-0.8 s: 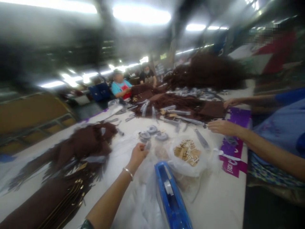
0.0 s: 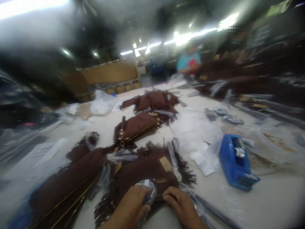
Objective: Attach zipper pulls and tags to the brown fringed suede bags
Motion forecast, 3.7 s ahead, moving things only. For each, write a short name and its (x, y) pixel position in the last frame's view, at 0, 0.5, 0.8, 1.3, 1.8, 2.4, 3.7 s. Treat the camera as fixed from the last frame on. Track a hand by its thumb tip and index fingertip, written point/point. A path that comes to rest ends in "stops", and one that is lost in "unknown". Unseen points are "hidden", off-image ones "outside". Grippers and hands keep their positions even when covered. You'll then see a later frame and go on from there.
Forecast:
coiled strap in clear plastic wrap: (147, 191) (145, 220) stops
gold metal zipper pull: (161, 181) (158, 182) (164, 181) (161, 183) (165, 184) (166, 189) (166, 186)
left hand: (146, 204)/(152, 191) (152, 184)/(153, 186) (157, 185)/(159, 187) (157, 193)/(157, 187) (160, 191)/(160, 191) (160, 187)/(161, 193) (162, 190)/(164, 185)
right hand: (167, 196)/(166, 201) (163, 193)/(161, 198) (163, 190)/(162, 197) (164, 192)/(162, 197) (163, 193)/(163, 199) (169, 190)/(169, 196) (166, 190)/(165, 193)

